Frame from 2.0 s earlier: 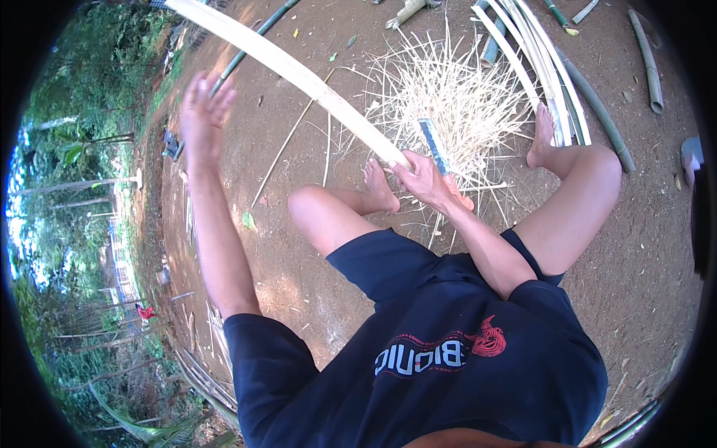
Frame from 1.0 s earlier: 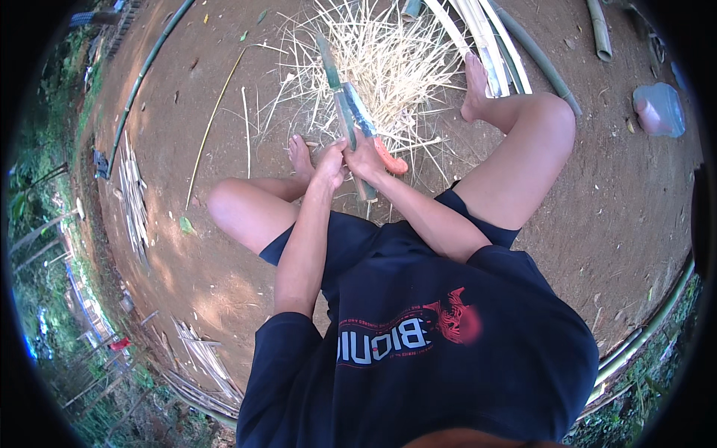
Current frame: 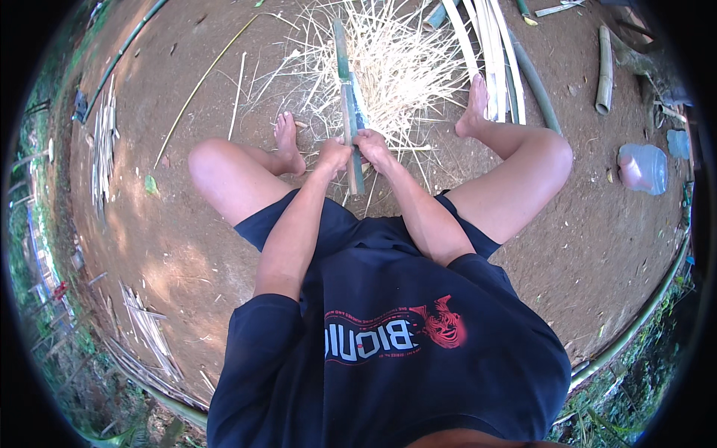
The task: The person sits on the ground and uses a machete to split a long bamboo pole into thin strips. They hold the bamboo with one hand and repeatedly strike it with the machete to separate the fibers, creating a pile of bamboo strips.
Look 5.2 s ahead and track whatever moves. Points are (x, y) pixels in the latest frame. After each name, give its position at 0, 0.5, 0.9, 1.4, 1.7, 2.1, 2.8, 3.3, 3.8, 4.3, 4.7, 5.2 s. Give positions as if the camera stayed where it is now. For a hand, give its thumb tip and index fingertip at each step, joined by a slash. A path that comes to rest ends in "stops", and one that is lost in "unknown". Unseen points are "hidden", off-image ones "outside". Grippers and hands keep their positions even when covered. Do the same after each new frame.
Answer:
long split bamboo slat: (347, 101) (348, 101) (349, 101) (350, 99) (349, 100) (348, 101) (364, 95) (300, 9) (270, 4) outside (611, 92) (544, 73)
left hand: (352, 148)/(352, 147) (354, 150)/(352, 147) (354, 151)/(350, 144) (353, 150)/(350, 143) (353, 151)/(348, 143) (357, 153)/(349, 143) (352, 141)/(353, 137) (301, 34)/(295, 25) (285, 13)/(283, 8) (242, 22)/(250, 15) (256, 42)/(265, 37) (286, 62)/(291, 58)
right hand: (352, 138)/(351, 137) (353, 138)/(354, 136) (355, 137)/(353, 137) (357, 136)/(353, 139) (355, 136)/(351, 141) (355, 135)/(351, 140) (364, 135)/(366, 137) (335, 117)/(339, 112) (331, 121)/(333, 113) (364, 75)/(352, 75) (594, 115)/(582, 105) (545, 114)/(546, 115)

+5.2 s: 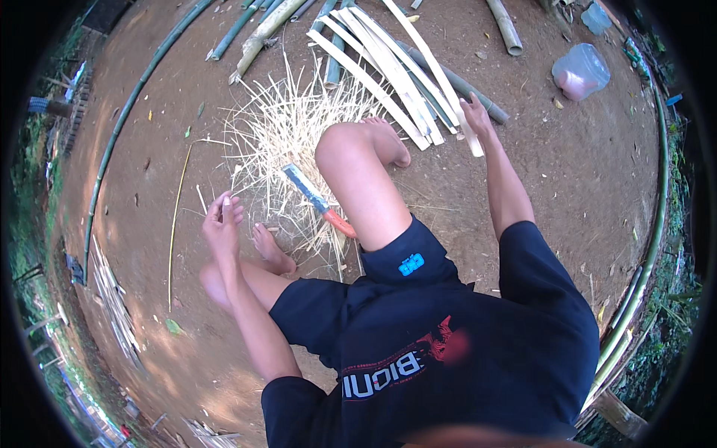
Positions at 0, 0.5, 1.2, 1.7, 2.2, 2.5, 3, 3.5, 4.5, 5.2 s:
long split bamboo slat: (435, 69) (407, 59) stops
left hand: (226, 201)/(228, 194) (248, 198)/(250, 191) (244, 199)/(245, 192) (239, 190)/(241, 181) (259, 196)/(260, 187) (261, 193)/(262, 185) (265, 195)/(266, 186) (258, 198)/(257, 188) (252, 301)/(261, 294) (221, 291)/(219, 291)
right hand: (460, 102)/(463, 100) (428, 221)/(430, 225) (425, 215)/(426, 218) (438, 209)/(437, 213) (453, 99)/(446, 99) (371, 73)/(367, 72) (347, 107)/(344, 101) (353, 108)/(348, 102) (353, 107)/(350, 101) (403, 126)/(404, 118)

